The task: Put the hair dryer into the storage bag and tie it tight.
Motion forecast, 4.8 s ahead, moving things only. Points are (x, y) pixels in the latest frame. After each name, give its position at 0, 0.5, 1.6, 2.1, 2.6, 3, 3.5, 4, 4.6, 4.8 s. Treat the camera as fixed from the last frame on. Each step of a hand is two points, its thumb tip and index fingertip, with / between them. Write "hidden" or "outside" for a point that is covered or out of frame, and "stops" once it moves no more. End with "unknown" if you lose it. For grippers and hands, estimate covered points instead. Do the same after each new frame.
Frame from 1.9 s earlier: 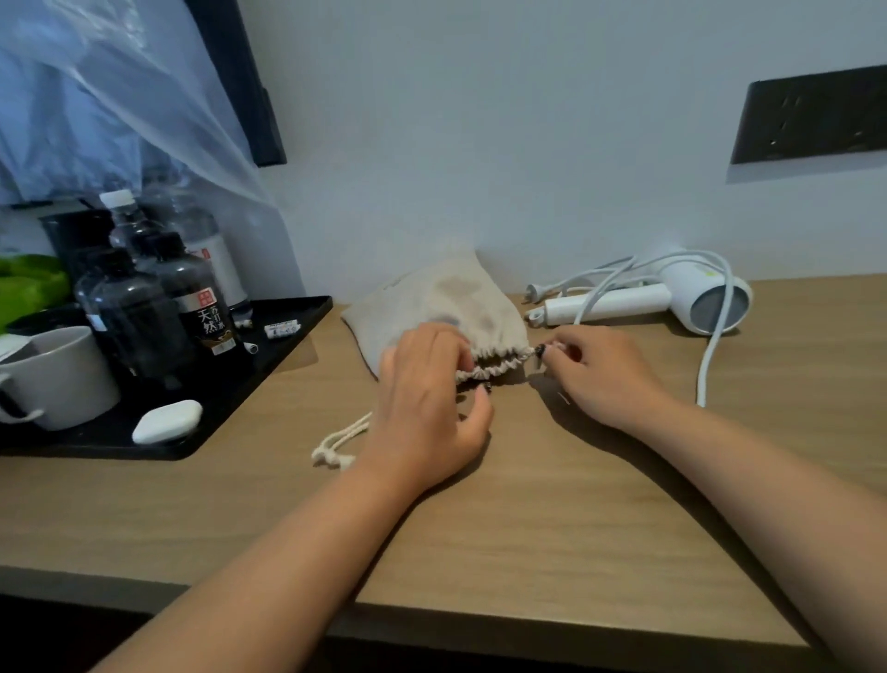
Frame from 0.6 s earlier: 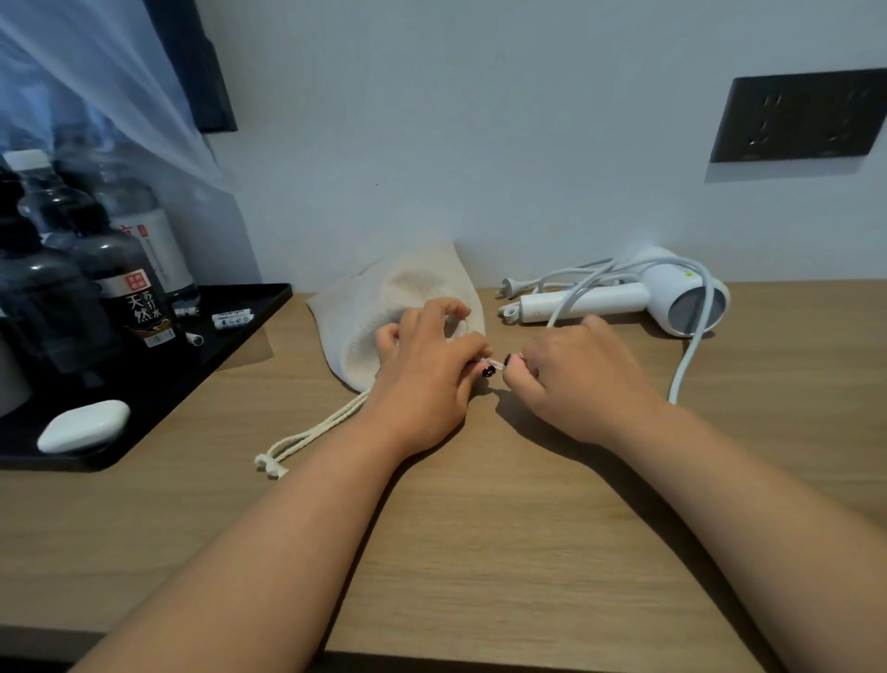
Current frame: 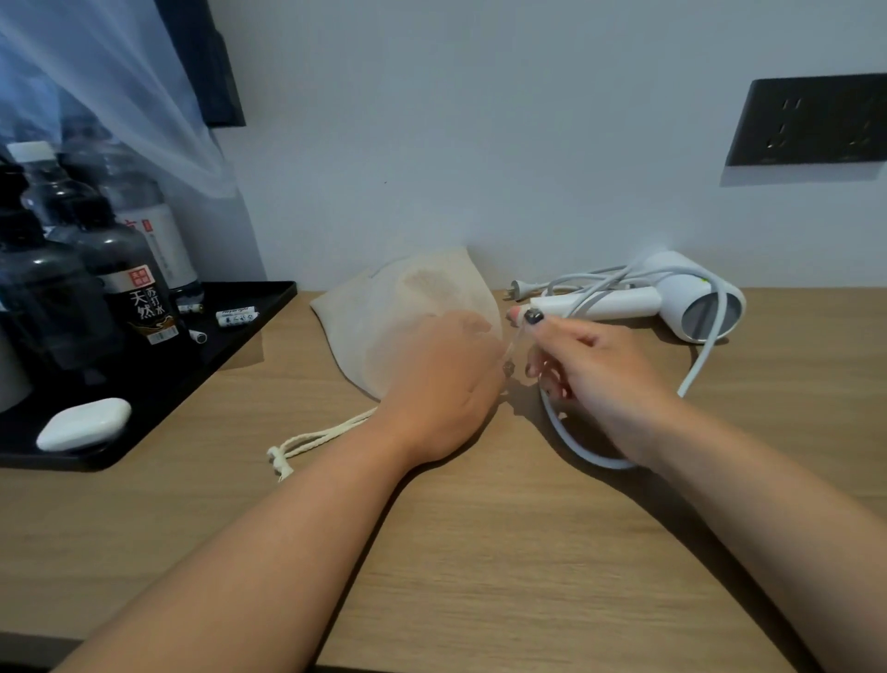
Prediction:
filled beige drawstring bag: (405, 305) (407, 307) (420, 311) (412, 308) (409, 306) (409, 310) (410, 332) (398, 325) (391, 323) (392, 328)
left hand: (501, 359)/(505, 358) (483, 370)/(485, 363) (483, 364)/(472, 369) (485, 379)/(490, 378) (488, 376)/(490, 373) (460, 396)/(487, 360) (386, 414)/(389, 405) (372, 387)/(372, 389) (367, 408)/(380, 436) (362, 417)/(380, 443)
right hand: (528, 320)/(513, 358) (503, 358)/(506, 379) (584, 309)/(608, 332) (521, 358)/(548, 413) (532, 367)/(543, 415) (556, 332)/(566, 388) (661, 342)/(668, 344) (405, 412)/(400, 387) (414, 402)/(414, 403) (424, 409)/(424, 403)

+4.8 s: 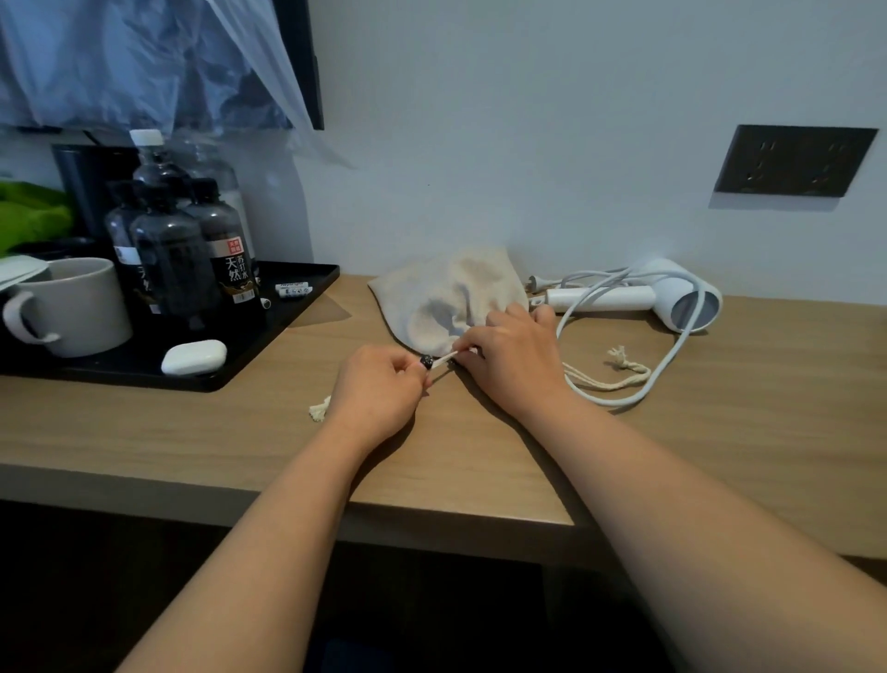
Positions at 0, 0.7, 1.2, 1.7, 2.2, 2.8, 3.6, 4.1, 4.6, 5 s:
filled beige drawstring bag: (446, 297) (449, 328) (467, 391) (468, 401) (474, 404) (479, 415) (472, 410) (469, 407) (470, 404) (481, 427)
left hand: (422, 362)/(436, 382) (402, 412)/(424, 422) (480, 565)/(505, 564) (499, 632)/(506, 625) (542, 628)/(531, 617) (509, 605)/(527, 616) (536, 629)/(518, 618) (473, 569)/(478, 548) (489, 546)/(509, 556) (499, 567)/(503, 573)
right hand: (463, 366)/(465, 360) (542, 385)/(553, 396) (615, 544)/(579, 535) outside/(561, 608) outside (626, 618)/(610, 606) (535, 600)/(496, 543) (625, 575)/(591, 510) (545, 533)/(524, 562) (584, 570)/(571, 580)

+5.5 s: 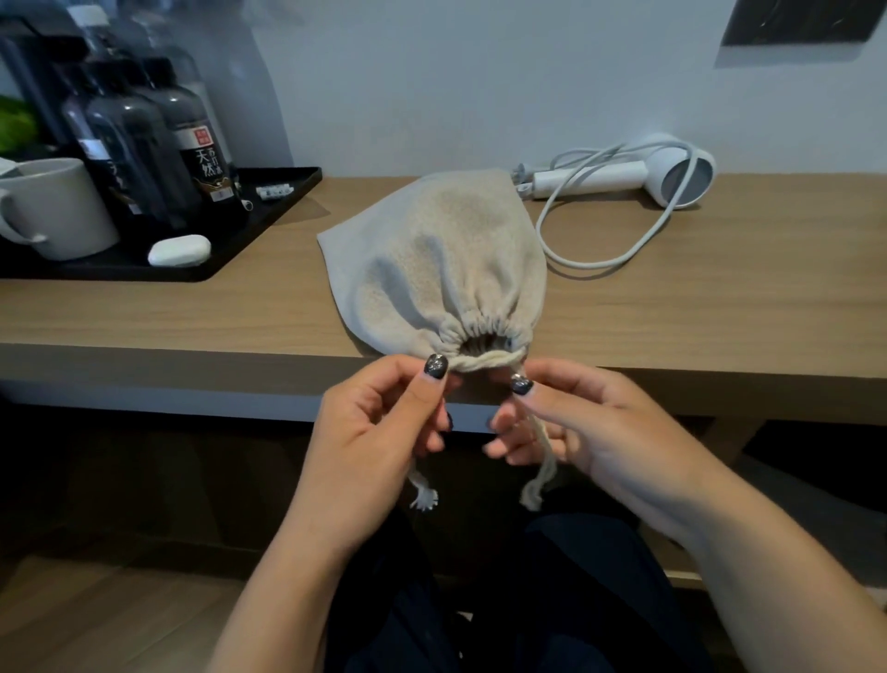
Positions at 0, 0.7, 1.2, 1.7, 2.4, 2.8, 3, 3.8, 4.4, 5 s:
filled beige drawstring bag: (441, 264) (436, 247) (426, 248) (428, 223) (464, 210) (446, 167) (431, 169) (412, 194) (453, 179) (456, 181)
left hand: (440, 369)/(460, 388) (404, 311)/(423, 335) (375, 349)/(400, 365) (335, 240)/(364, 301) (433, 202)/(455, 229) (480, 233)/(499, 234) (460, 225)/(489, 223) (473, 215)/(499, 228) (440, 179)/(438, 181) (418, 183)/(434, 206)
right hand: (512, 393)/(485, 394) (505, 325)/(499, 344) (502, 353)/(496, 365) (560, 303)/(564, 311) (591, 217)/(594, 203) (533, 175)/(529, 161) (494, 147)/(494, 145) (419, 147)/(409, 144) (487, 211)/(473, 192) (456, 243)/(446, 226)

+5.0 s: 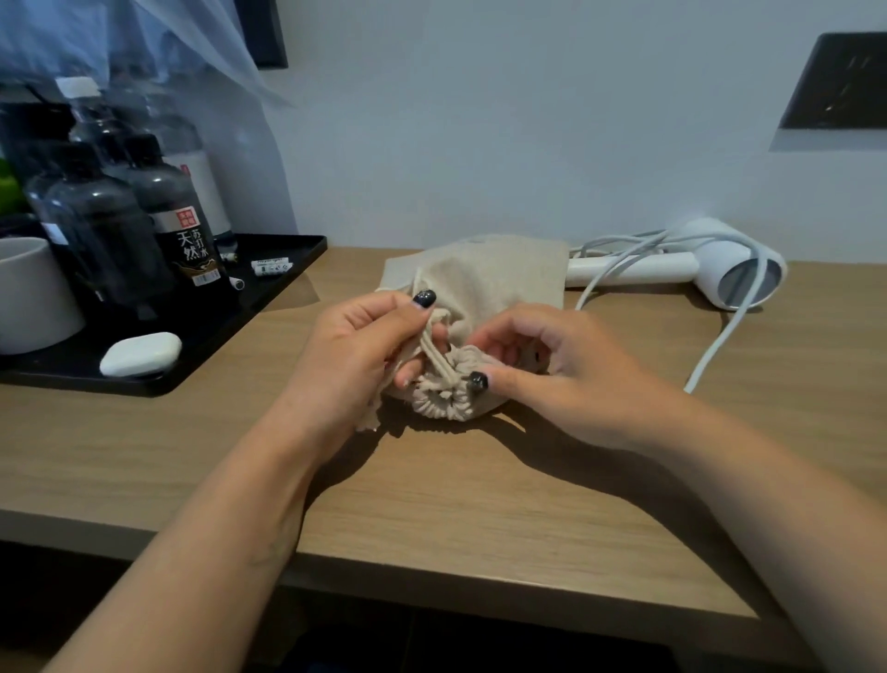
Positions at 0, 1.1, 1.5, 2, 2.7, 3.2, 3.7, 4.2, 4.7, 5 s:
left hand: (430, 307)/(448, 337) (462, 346)/(465, 327) (460, 344)/(463, 321) (456, 325)/(457, 304) (460, 344)/(458, 324) (456, 351)/(446, 326) (461, 362)/(450, 341) (457, 363)/(446, 346) (439, 342)/(459, 335) (412, 320)/(439, 352)
right hand: (475, 375)/(463, 354) (499, 328)/(486, 276) (487, 336)/(477, 329) (499, 324)/(491, 316) (510, 349)/(510, 343) (481, 379)/(484, 363) (470, 390)/(466, 374) (464, 355)/(463, 375) (491, 347)/(488, 351) (529, 326)/(515, 324)

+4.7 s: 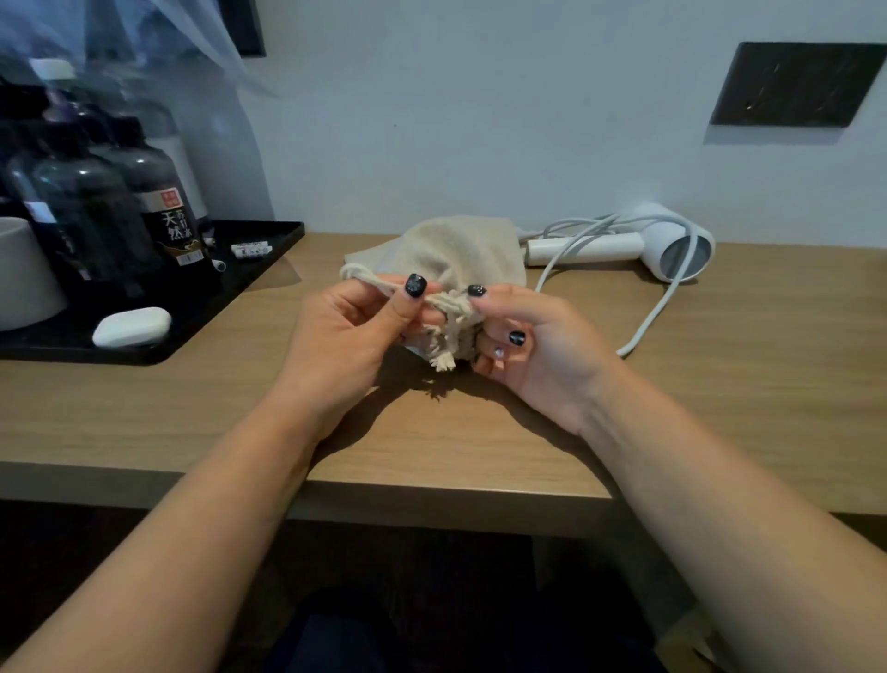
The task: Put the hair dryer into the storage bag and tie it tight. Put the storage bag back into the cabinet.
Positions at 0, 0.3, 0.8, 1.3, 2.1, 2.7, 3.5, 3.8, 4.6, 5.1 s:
filled beige drawstring bag: (450, 266) (444, 267) (452, 272) (443, 276) (439, 280) (460, 253) (504, 311) (585, 385) outside outside
left hand: (420, 295)/(437, 292) (394, 283)/(419, 309) (395, 282)/(406, 311) (397, 313)/(390, 341) (413, 243)/(393, 279) (459, 297)/(432, 268) (466, 416)/(452, 380) (599, 545)/(549, 418) outside outside
right hand: (464, 304)/(462, 307) (496, 288)/(484, 287) (501, 294)/(494, 306) (491, 318)/(484, 331) (473, 225)/(484, 268) (481, 224)/(490, 225) (538, 338)/(539, 314) (646, 406)/(620, 372) outside outside

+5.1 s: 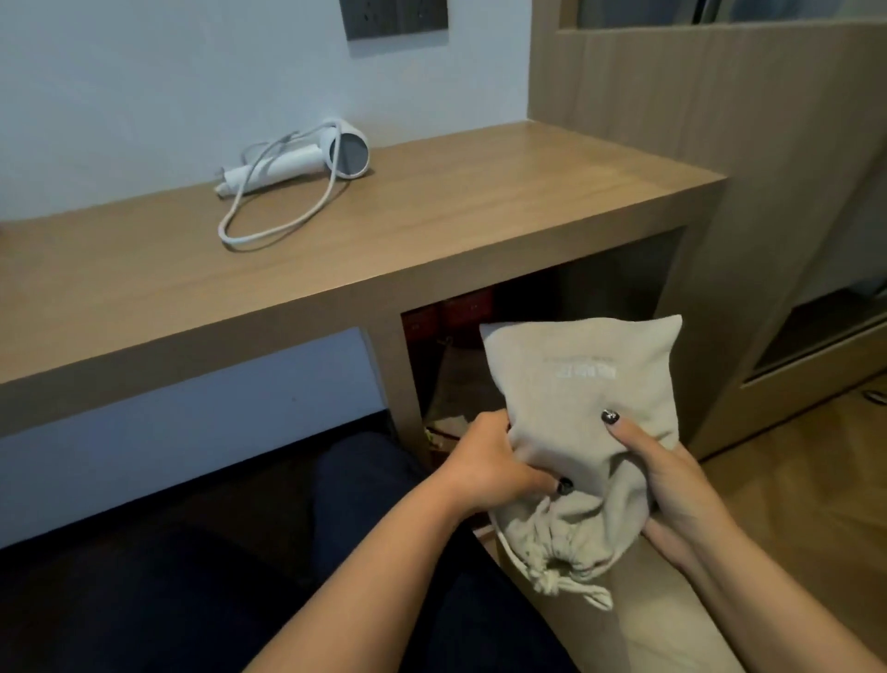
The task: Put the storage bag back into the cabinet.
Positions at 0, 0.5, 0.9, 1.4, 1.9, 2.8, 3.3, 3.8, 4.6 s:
filled beige drawstring bag: (579, 437) (536, 451) (509, 457) (509, 455) (507, 445) (488, 419) (479, 403) (470, 388) hidden
empty beige drawstring bag: (460, 395) (460, 395) (460, 395) (545, 370) (585, 372) (516, 470) (516, 470) (516, 470) (529, 431)
left hand: (551, 488)/(546, 440) (554, 456)/(536, 452) (519, 436)/(507, 447) (513, 435)/(504, 444) (508, 428)/(499, 436) (496, 404)/(476, 433) unknown
right hand: (606, 423)/(601, 392) (559, 450)/(559, 427) (569, 419)/(576, 430) (549, 432)/(561, 442) (614, 358)/(613, 353) (507, 440)/(523, 421) unknown

